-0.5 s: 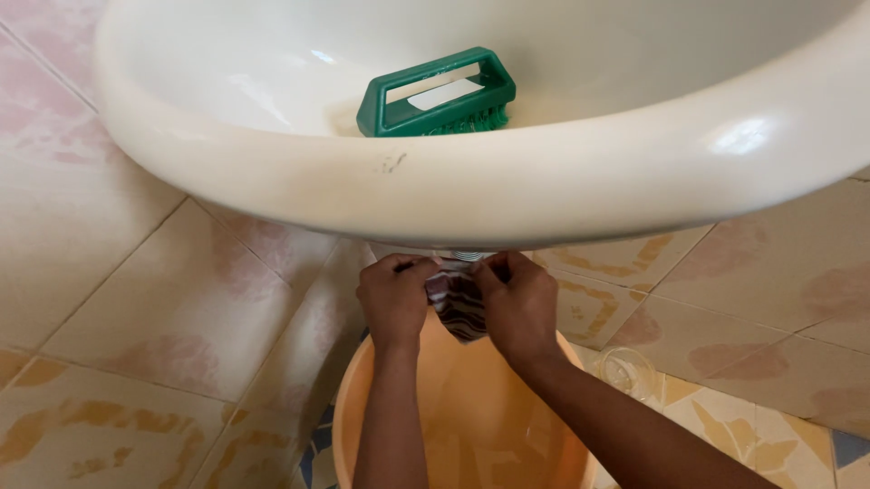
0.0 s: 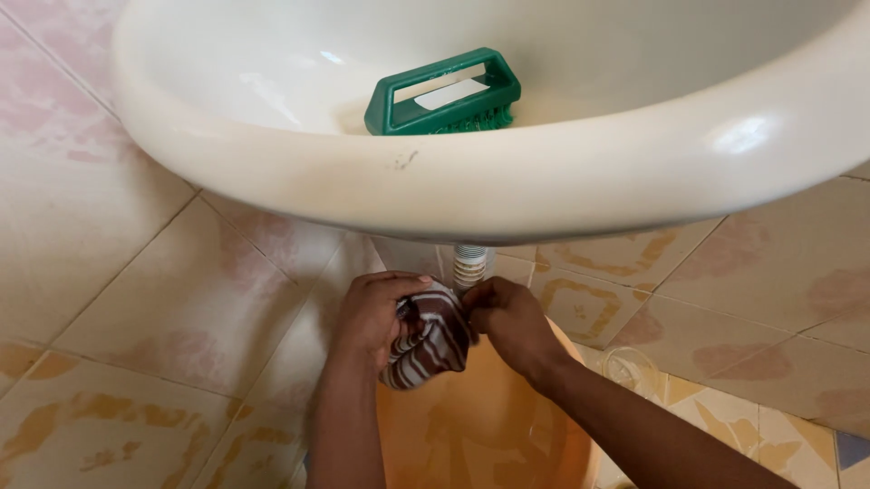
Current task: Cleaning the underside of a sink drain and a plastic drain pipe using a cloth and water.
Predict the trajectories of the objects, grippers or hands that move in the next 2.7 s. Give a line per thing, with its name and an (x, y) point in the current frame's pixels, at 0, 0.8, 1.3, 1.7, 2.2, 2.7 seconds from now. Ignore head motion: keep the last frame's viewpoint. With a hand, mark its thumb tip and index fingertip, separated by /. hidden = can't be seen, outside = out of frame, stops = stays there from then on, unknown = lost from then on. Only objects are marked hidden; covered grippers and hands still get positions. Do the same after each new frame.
maroon and white striped cloth: (428, 336) (464, 341) (459, 320) (472, 314) stops
left hand: (422, 280)/(429, 282) (425, 305)/(421, 304) (438, 273)/(446, 275) (452, 257)/(457, 259) (449, 261)/(450, 260) (449, 262)/(444, 257)
right hand: (476, 312)/(465, 304) (469, 296)/(455, 301) (485, 269)/(471, 280) (491, 264)/(482, 276) (485, 269)/(479, 270) (491, 274)/(484, 259)

